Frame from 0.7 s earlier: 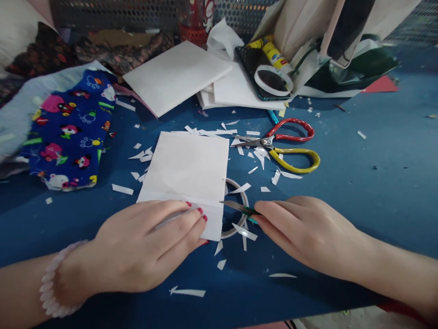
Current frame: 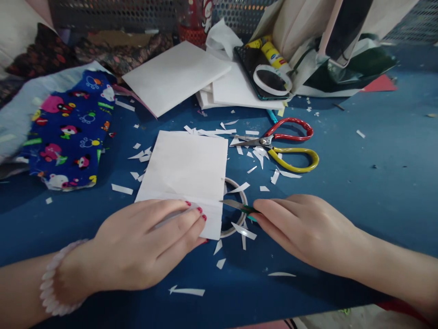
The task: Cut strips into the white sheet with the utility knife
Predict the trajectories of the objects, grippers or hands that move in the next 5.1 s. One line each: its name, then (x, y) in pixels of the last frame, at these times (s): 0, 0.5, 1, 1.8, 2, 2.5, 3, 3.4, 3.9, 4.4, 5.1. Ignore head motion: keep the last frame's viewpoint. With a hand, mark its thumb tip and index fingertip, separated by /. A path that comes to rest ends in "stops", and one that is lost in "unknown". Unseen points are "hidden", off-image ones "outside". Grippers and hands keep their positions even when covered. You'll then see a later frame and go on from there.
white paper sheet with fold crease: (183, 181) (184, 182) (184, 181) (184, 181) (184, 181) (185, 181) (187, 185) (195, 198) stops
green utility knife: (249, 210) (249, 211) (248, 214) (249, 213) (249, 213) (249, 218) (255, 217) (262, 221) stops
left hand: (201, 232)/(204, 221) (200, 230)/(205, 220) (199, 232)/(205, 222) (201, 231)/(205, 222) (199, 231)/(204, 222) (195, 232)/(204, 223) (173, 251)/(192, 239) (166, 265)/(185, 264) (162, 262)/(184, 266) stops
right hand: (264, 212)/(258, 217) (267, 211)/(257, 217) (261, 215)/(259, 223) (269, 213)/(259, 222) (268, 212)/(257, 220) (261, 220)/(256, 223) (256, 218)/(262, 217) (266, 216)/(267, 234) (266, 216)/(268, 234) (266, 216)/(267, 233) (266, 215)/(267, 230)

